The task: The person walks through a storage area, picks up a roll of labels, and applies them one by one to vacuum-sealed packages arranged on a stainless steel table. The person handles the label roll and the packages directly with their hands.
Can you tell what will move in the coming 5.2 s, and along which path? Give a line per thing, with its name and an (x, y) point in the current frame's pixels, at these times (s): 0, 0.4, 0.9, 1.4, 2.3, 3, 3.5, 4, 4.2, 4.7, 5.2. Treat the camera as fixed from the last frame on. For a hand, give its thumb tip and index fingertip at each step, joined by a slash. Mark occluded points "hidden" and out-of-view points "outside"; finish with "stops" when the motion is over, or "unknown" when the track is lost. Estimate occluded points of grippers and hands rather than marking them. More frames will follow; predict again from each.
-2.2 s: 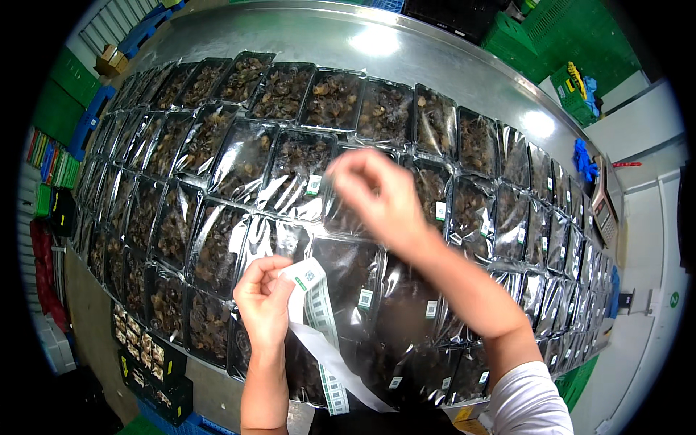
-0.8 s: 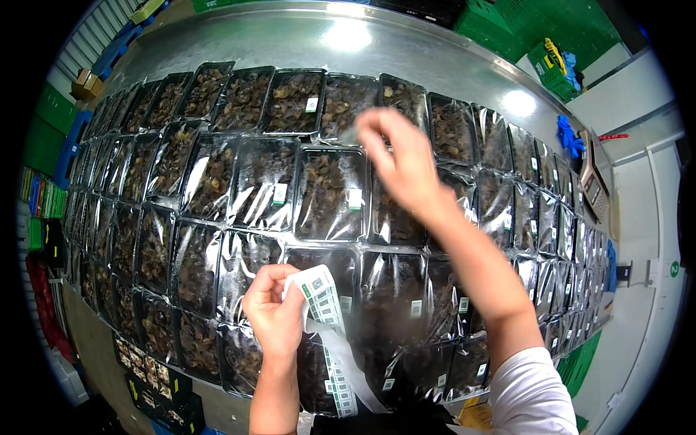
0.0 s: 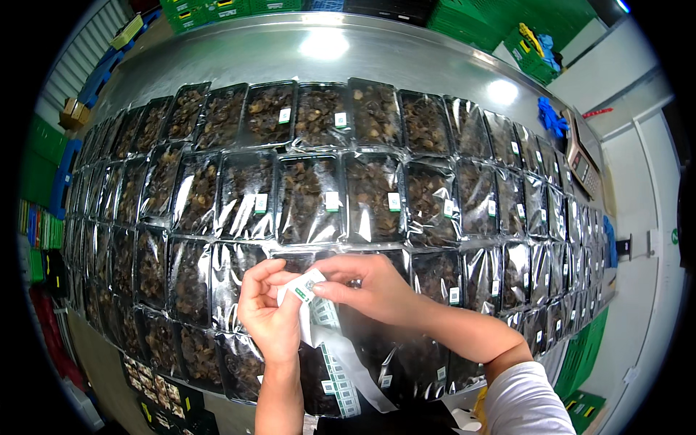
white backing strip of QR labels: (324, 324) (350, 319) (377, 306) (396, 300) (400, 302) (413, 312) (386, 348) (391, 363) (392, 369) outside outside
small white and green QR label: (306, 287) (354, 183) (387, 115) (395, 115) (395, 115) (395, 115) (395, 115) (395, 115) hidden hidden hidden
small white and green QR label: hidden hidden hidden (378, 267) (436, 127) (436, 127) (436, 127) (436, 127) hidden hidden hidden
small white and green QR label: hidden hidden hidden hidden hidden (416, 274) (498, 139) (474, 133) (452, 137) hidden hidden
left hand: (300, 282)/(281, 264) (337, 280)/(333, 275) (367, 268)/(361, 264) (384, 257)/(370, 244) (390, 267)/(385, 254) (403, 271)/(394, 263) (350, 318)/(346, 321) (351, 339)/(347, 339) (351, 342)/(343, 344) outside outside
right hand: (319, 292)/(313, 274) (379, 213)/(377, 207) (389, 118)/(390, 103) (408, 261)/(395, 250) (439, 150)/(440, 131) (422, 283)/(417, 262) (504, 143)/(503, 135) (478, 133)/(480, 116) (466, 183)/(462, 165) outside outside

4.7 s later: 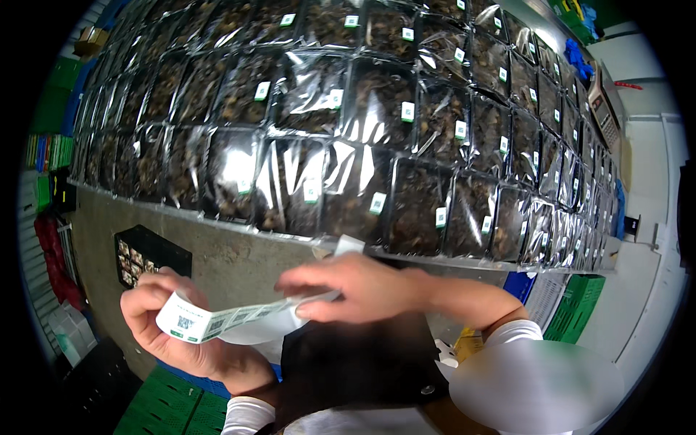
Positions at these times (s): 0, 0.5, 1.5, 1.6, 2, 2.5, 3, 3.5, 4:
white backing strip of QR labels: (248, 315) (205, 343) (160, 283) (157, 275) (139, 248) (143, 236) (123, 229) (133, 207) (140, 182)
small white and green QR label: hidden hidden hidden hidden (140, 238) (146, 173) (155, 168) stops
left hand: (187, 293)/(167, 299) (197, 340)/(187, 338) (156, 276)/(148, 278) (152, 268)/(145, 271) (145, 233)/(138, 224) (143, 235)/(138, 235) (123, 220)/(118, 206) (143, 197)/(140, 190) (141, 171)/(138, 170)
right hand: (308, 316)/(285, 286) (218, 347)/(194, 310) (207, 171)/(197, 158) (205, 170)/(188, 153) (140, 235)/(132, 218) (151, 173)/(152, 163) (136, 194)/(140, 172) (137, 176)/(139, 168) (207, 96)/(203, 63)

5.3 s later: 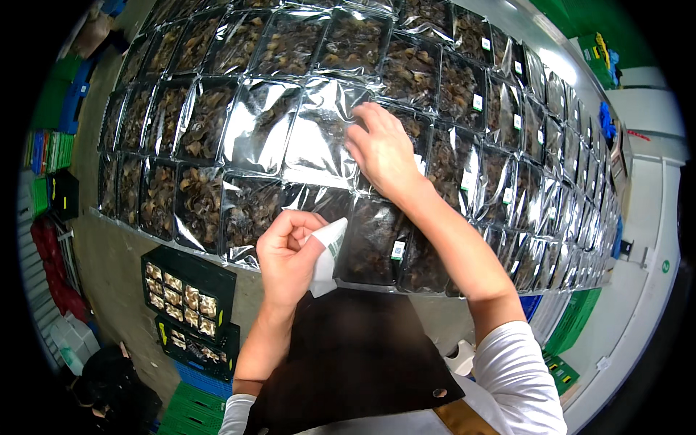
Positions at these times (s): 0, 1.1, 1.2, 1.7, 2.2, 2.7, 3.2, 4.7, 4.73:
white backing strip of QR labels: (327, 252) (375, 226) (374, 223) (357, 215) (338, 217) (314, 208) (316, 206) (313, 184) (312, 184)
small white and green QR label: hidden (374, 213) (372, 209) (359, 183) (369, 53) (375, 49) stops
small white and green QR label: hidden hidden hidden hidden (338, 199) (317, 175) (453, 36) hidden hidden
small white and green QR label: hidden hidden hidden hidden hidden hidden (320, 177) (395, 0) (394, 1)
left hand: (326, 232)/(321, 228) (370, 202)/(363, 202) (366, 199)/(359, 198) (356, 183)/(343, 165) (329, 193)/(321, 194) (313, 171)/(298, 149) (308, 171)/(302, 164) (293, 156)/(286, 154) (293, 156)/(286, 153)
right hand: (353, 145)/(354, 134) (432, 80)/(432, 67) (431, 81)/(430, 62) (379, 190)/(374, 168) (374, 53)/(373, 43) (326, 182)/(320, 159) (455, 45)/(459, 40) outside (397, 0)/outside

